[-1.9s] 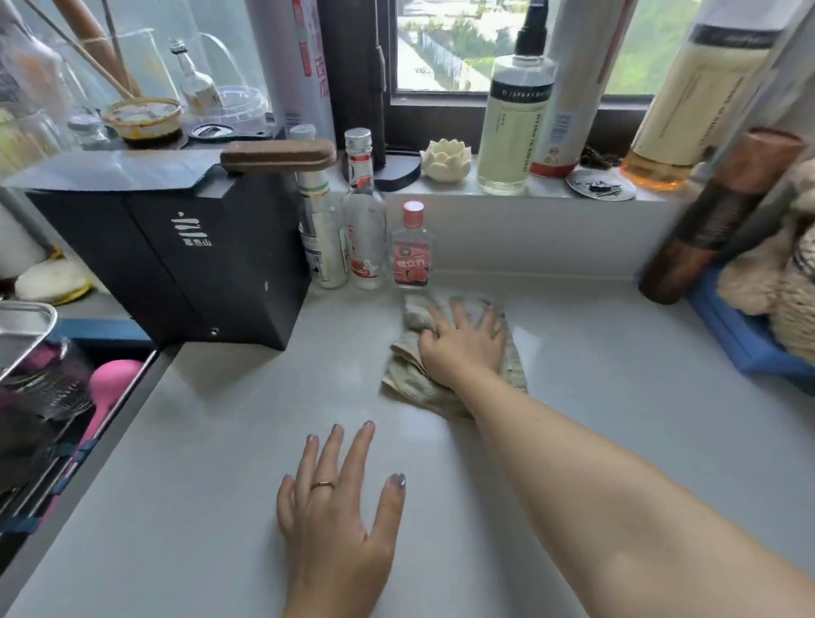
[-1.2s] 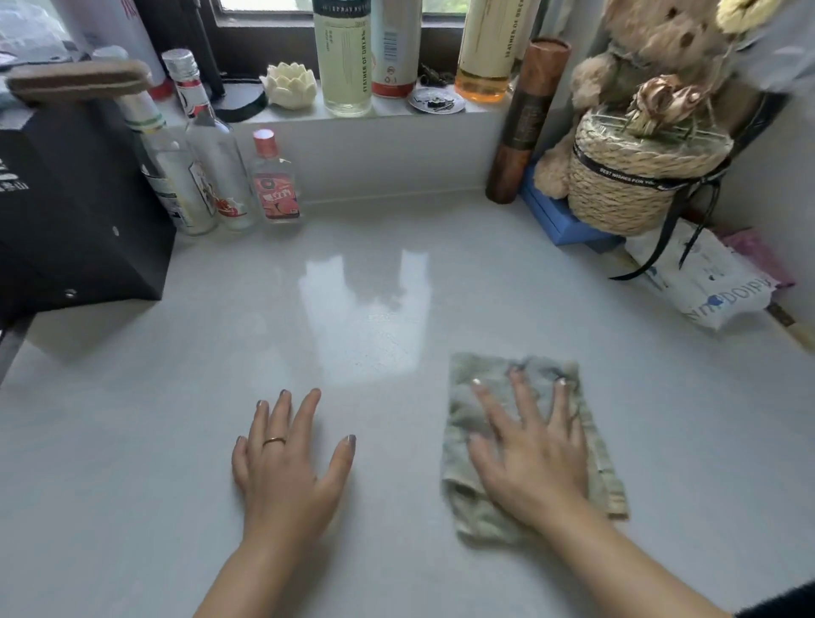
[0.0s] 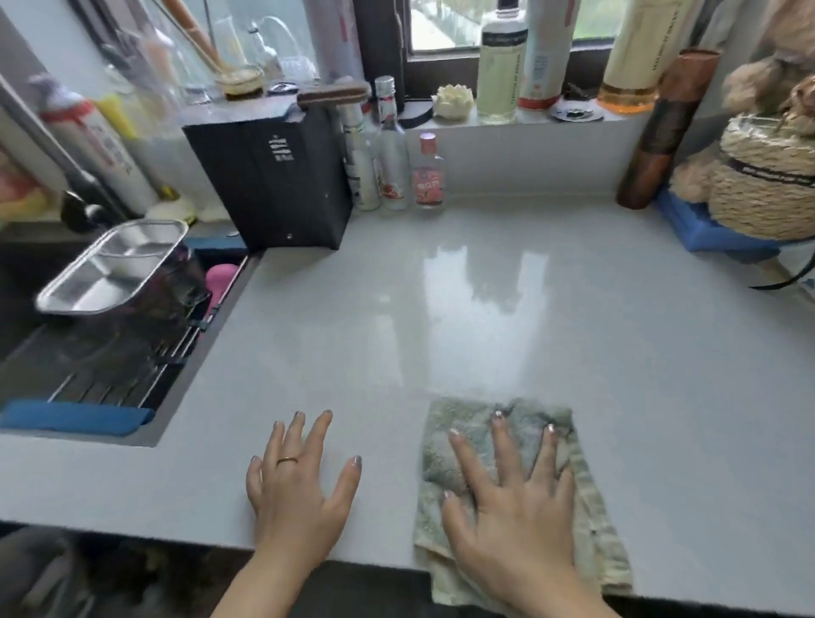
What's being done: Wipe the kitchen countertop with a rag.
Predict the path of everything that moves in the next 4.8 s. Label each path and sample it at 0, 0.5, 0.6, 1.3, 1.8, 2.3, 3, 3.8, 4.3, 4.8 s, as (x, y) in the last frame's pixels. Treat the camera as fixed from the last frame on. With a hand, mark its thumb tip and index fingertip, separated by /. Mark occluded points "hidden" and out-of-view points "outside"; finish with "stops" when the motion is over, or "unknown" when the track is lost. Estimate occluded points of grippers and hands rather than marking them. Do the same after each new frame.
gray-green rag: (512, 499) (317, 426) (427, 400) (335, 334) (316, 308) (271, 332) (369, 466) (414, 390) outside (664, 548)
left hand: (352, 457)/(327, 407) (204, 425)/(215, 383) (223, 419)/(243, 372) (260, 376)/(251, 348) (221, 393)/(194, 363) (159, 430)/(120, 396) (257, 446)/(272, 395) (360, 421)/(342, 377) (439, 423)/(422, 379) (386, 433)/(386, 388)
right hand: (442, 489)/(451, 429) (280, 402)/(299, 357) (392, 369)/(416, 332) (286, 335)/(294, 299) (269, 310)/(268, 280) (220, 333)/(222, 305) (323, 447)/(348, 407) (356, 386)/(364, 344) outside (594, 558)/(637, 476)

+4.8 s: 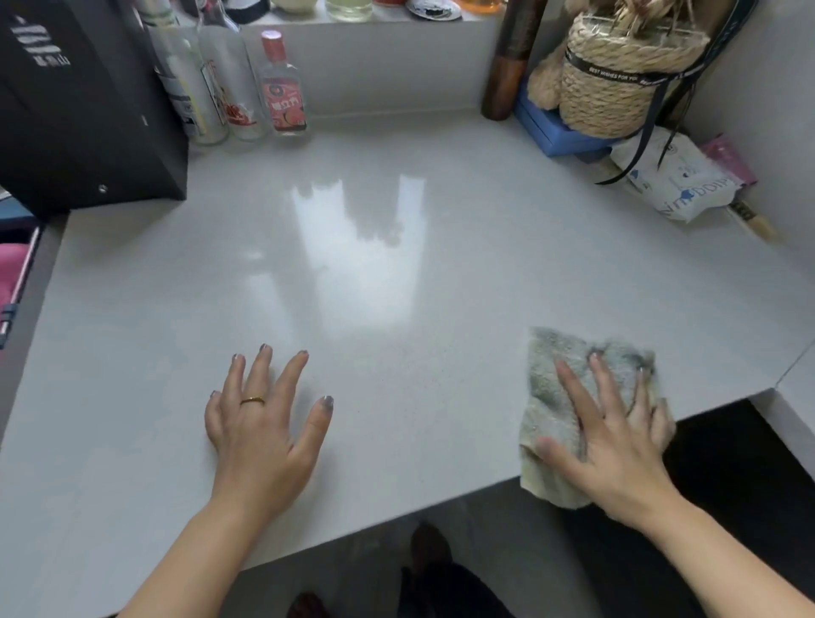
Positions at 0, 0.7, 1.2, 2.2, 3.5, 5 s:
gray-green rag: (588, 414) (436, 447) (100, 563) (108, 443) (364, 205) (782, 274)
left hand: (324, 401)/(305, 351) (173, 473)/(169, 414) outside (13, 497)/(27, 414) (335, 248)/(292, 234) (584, 295)/(566, 249)
right hand: (541, 442)/(556, 363) (377, 536)/(412, 422) outside/(90, 472) (78, 438)/(99, 364) (322, 212)/(322, 181) (657, 274)/(694, 231)

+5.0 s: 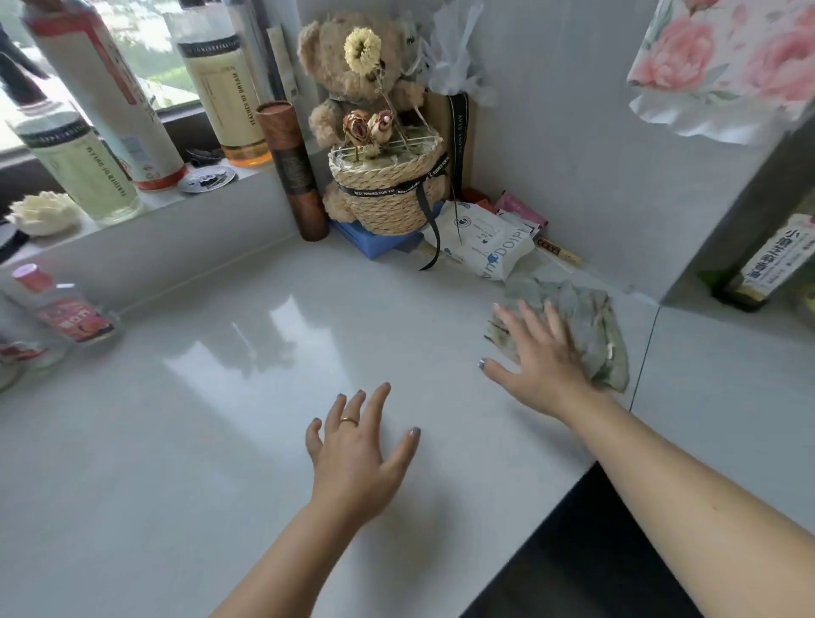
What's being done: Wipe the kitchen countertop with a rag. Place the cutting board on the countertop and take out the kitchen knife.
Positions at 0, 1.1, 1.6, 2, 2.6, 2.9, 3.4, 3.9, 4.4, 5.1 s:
gray-green rag: (568, 331) hidden hidden hidden hidden hidden (549, 330) stops
wooden cutting board: hidden hidden hidden hidden hidden hidden hidden hidden outside (143, 553)

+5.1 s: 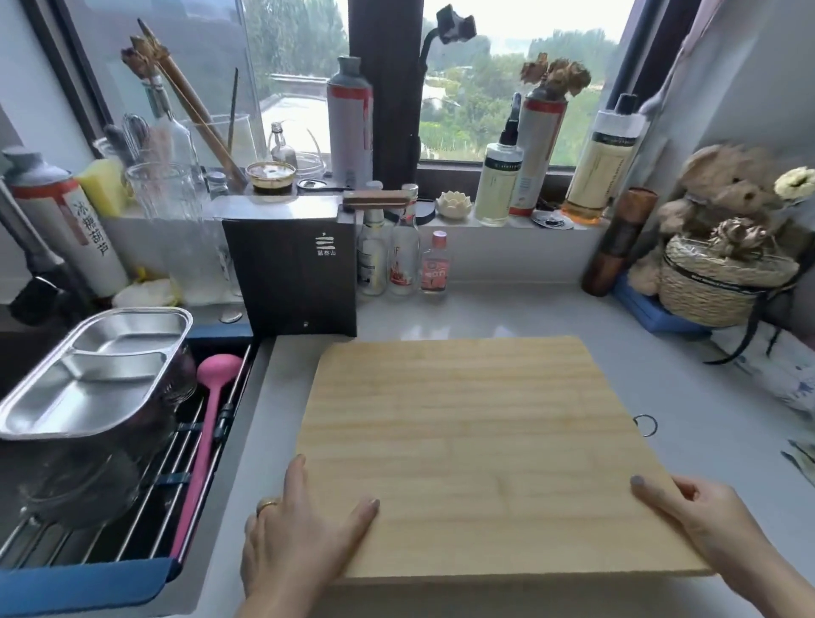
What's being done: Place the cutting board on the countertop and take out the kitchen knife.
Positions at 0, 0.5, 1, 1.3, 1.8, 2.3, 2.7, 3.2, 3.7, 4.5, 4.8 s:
gray-green rag: (804, 461) (804, 461) (804, 461) (804, 461) (804, 461) (804, 461) (804, 461) (804, 461) (804, 461) outside (736, 418)
wooden cutting board: (478, 446) (478, 451) (473, 463) (452, 445) stops
cleaver with wooden handle: (309, 205) (309, 205) (309, 205) (309, 205) (310, 208) (323, 213) (570, 339) (701, 452) (675, 448) (654, 452) (654, 452)
left hand: (373, 491)/(290, 448) (411, 485)/(324, 451) (423, 501)/(349, 460) (425, 410)/(375, 371) (456, 467)/(423, 424) (417, 415)/(397, 414) (409, 404)/(370, 384) (515, 437)/(471, 401) (564, 445)/(518, 408) (627, 443)/(606, 397) (573, 432)/(544, 385)
right hand: (628, 481)/(636, 509) (624, 467)/(643, 496) (624, 495)/(643, 506) (536, 376)/(552, 341) (354, 195)/(354, 166) (364, 213)/(369, 205) (609, 374)/(609, 369) (745, 494)/(751, 495) (715, 483)/(735, 481) outside (720, 372)/(734, 368)

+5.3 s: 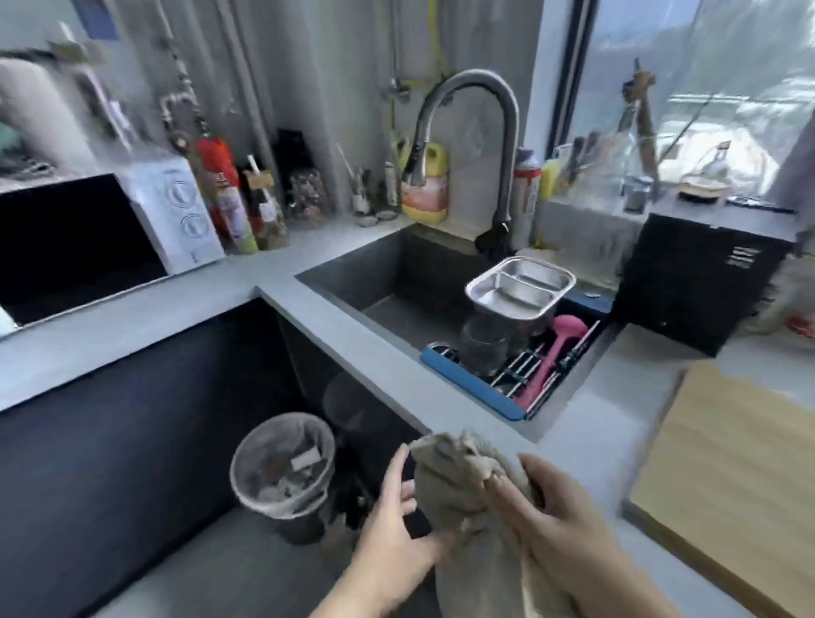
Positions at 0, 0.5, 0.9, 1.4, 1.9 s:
gray-green rag: (481, 516) (281, 345) (302, 253) (319, 225) (325, 225)
left hand: (468, 527)/(414, 436) (305, 370)/(273, 327) (286, 262)/(288, 231) (312, 227)/(323, 201) (332, 242)/(332, 233)
right hand: (479, 478)/(496, 500) (301, 363)/(317, 342) (333, 262)/(320, 255) (349, 232)/(352, 233) (338, 240)/(355, 235)

